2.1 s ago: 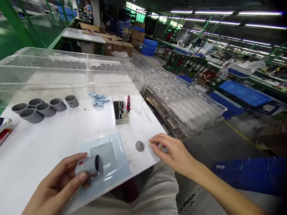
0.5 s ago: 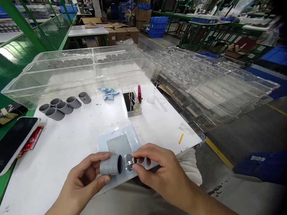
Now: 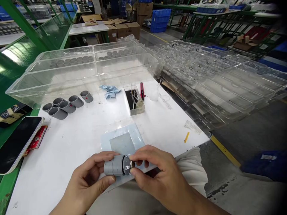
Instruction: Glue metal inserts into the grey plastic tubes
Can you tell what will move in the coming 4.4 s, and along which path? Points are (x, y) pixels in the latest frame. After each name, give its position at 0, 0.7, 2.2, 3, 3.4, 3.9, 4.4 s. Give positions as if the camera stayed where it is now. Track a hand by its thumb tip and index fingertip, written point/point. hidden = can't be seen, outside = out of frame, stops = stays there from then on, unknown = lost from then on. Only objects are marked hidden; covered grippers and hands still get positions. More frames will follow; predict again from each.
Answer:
grey plastic tube with red mark: (114, 166) (115, 166) (117, 152) (114, 148) (114, 148) (115, 150) (118, 153)
round metal insert: (128, 165) (127, 165) (117, 152) (114, 149) (113, 149) (115, 150) (117, 152)
thin metal pick tool: hidden hidden hidden (134, 115) (116, 142) (117, 143) (146, 89)
left hand: (113, 173)/(112, 158) (113, 173)/(112, 159) (120, 156)/(120, 140) (120, 154)/(117, 139) (121, 153)/(119, 139) (123, 156)/(119, 141) (124, 159)/(118, 146)
right hand: (133, 170)/(129, 161) (132, 170)/(128, 161) (144, 116)/(143, 107) (140, 114)/(136, 110) (118, 142)/(111, 140) (121, 146)/(113, 142) (152, 87)/(151, 90)

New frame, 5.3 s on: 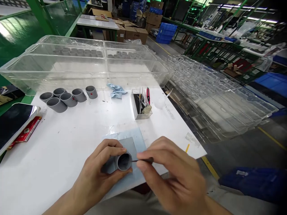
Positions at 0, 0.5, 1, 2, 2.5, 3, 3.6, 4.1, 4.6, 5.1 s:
grey plastic tube with red mark: (123, 162) (125, 162) (126, 161) (104, 158) hidden hidden hidden hidden hidden hidden
grey plastic tube with red mark: (91, 92) (91, 92) (91, 92) (91, 92) (91, 92) (91, 92) (113, 136) (116, 166) stops
thin metal pick tool: (142, 160) (137, 155) (135, 157) hidden hidden hidden hidden hidden hidden hidden
white glue bottle with nozzle: (159, 102) (159, 102) (159, 102) (159, 102) (159, 102) (162, 102) (190, 121) (184, 158) (168, 170) (165, 167)
left hand: (126, 165)/(126, 154) (125, 164)/(129, 152) (125, 163)/(131, 149) (101, 165)/(114, 151) unknown
right hand: (143, 162)/(138, 160) (138, 157)/(133, 156) (138, 159)/(134, 157) (164, 111)/(161, 108) (169, 106)/(170, 101) (161, 103)/(162, 101) (193, 122)/(186, 116) (178, 154)/(169, 157) (172, 171)/(154, 164) (166, 166)/(152, 161)

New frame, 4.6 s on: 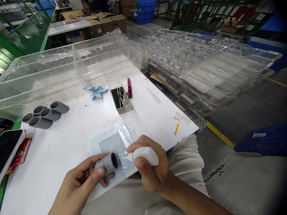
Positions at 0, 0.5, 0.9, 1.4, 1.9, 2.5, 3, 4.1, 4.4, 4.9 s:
grey plastic tube with red mark: (107, 164) (107, 165) (106, 166) (106, 166) (106, 166) (106, 166) (105, 166) (105, 170) (106, 169) (107, 171)
white glue bottle with nozzle: (144, 156) (142, 154) (149, 151) (144, 148) (144, 148) (144, 151) (149, 146) (143, 145) (143, 148) (151, 147)
left hand: (103, 162)/(107, 156) (104, 161)/(108, 156) (107, 171)/(103, 157) (107, 169)/(104, 157) (108, 169)/(103, 157) (107, 169)/(103, 157) (107, 171)/(102, 157) (105, 177)/(102, 168) (106, 177)/(102, 169) (108, 177)/(105, 162)
right hand: (137, 159)/(127, 155) (133, 155)/(125, 152) (141, 152)/(132, 150) (134, 148)/(128, 147) (135, 149)/(128, 150) (136, 152)/(129, 157) (146, 144)/(134, 147) (135, 143)/(129, 152) (135, 147)/(129, 154) (148, 149)/(135, 148)

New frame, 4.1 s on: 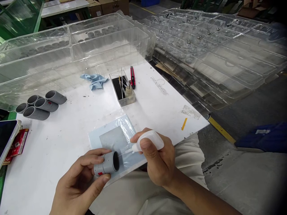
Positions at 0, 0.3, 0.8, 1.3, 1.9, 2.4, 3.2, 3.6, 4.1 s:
white glue bottle with nozzle: (149, 142) (149, 144) (160, 145) (151, 144) (153, 145) (158, 143) (148, 144) (148, 142) (148, 145)
left hand: (106, 172)/(102, 163) (107, 172)/(102, 165) (109, 172)/(105, 157) (109, 173)/(104, 157) (109, 172)/(103, 156) (104, 170)/(96, 168) (106, 172)/(101, 161) stops
right hand: (141, 139)/(133, 148) (140, 143)/(132, 150) (156, 146)/(140, 144) (144, 142)/(132, 143) (149, 142)/(135, 149) (156, 140)/(138, 145) (141, 144)/(130, 143) (140, 141)/(130, 146) (142, 144)/(132, 154)

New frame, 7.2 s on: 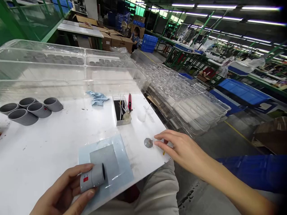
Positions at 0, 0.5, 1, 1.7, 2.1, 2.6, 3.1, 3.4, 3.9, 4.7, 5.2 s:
grey plastic tube with red mark: hidden (94, 180) (93, 182) (94, 184) (95, 184) (92, 181) (91, 158) (95, 157) (92, 162) (82, 159) (78, 169)
round metal insert: (148, 143) (141, 146) (111, 178) (110, 180) (110, 181) (107, 178) (105, 154) (98, 158) (93, 163) (96, 161) (95, 169)
right hand: (156, 142)/(154, 140) (144, 150)/(141, 146) (115, 182)/(112, 173) (115, 185)/(110, 175) (115, 183)/(110, 174) (112, 181)/(108, 172) (110, 158)/(99, 154) (109, 160)/(99, 165) (126, 137)/(122, 134) (99, 164)/(95, 156) (97, 173)/(96, 166)

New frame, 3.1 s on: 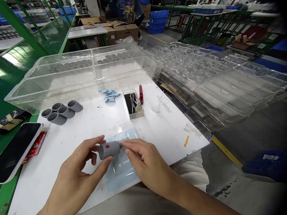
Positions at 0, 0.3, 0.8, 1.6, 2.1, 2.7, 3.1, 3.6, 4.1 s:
grey plastic tube with red mark: (109, 150) (113, 149) (111, 154) (103, 151) (99, 159) (99, 163) (99, 164) (100, 159) (110, 148)
round metal insert: (121, 146) (115, 150) (111, 154) (114, 153) (113, 160) (115, 161) (115, 162) (114, 156) (113, 149)
left hand: (110, 157)/(104, 139) (116, 153)/(112, 135) (113, 158)/(113, 145) (103, 152)/(99, 141) (95, 162)/(97, 150) (97, 163)/(99, 149) (99, 168)/(99, 152) (99, 168)/(94, 149) (116, 153)/(116, 139)
right hand: (126, 150)/(116, 147) (126, 152)/(117, 156) (140, 130)/(136, 128) (117, 155)/(112, 148) (115, 163)/(114, 157) (118, 168)/(118, 159) (118, 168)/(118, 161) (117, 160)/(115, 154) (124, 149)/(119, 146)

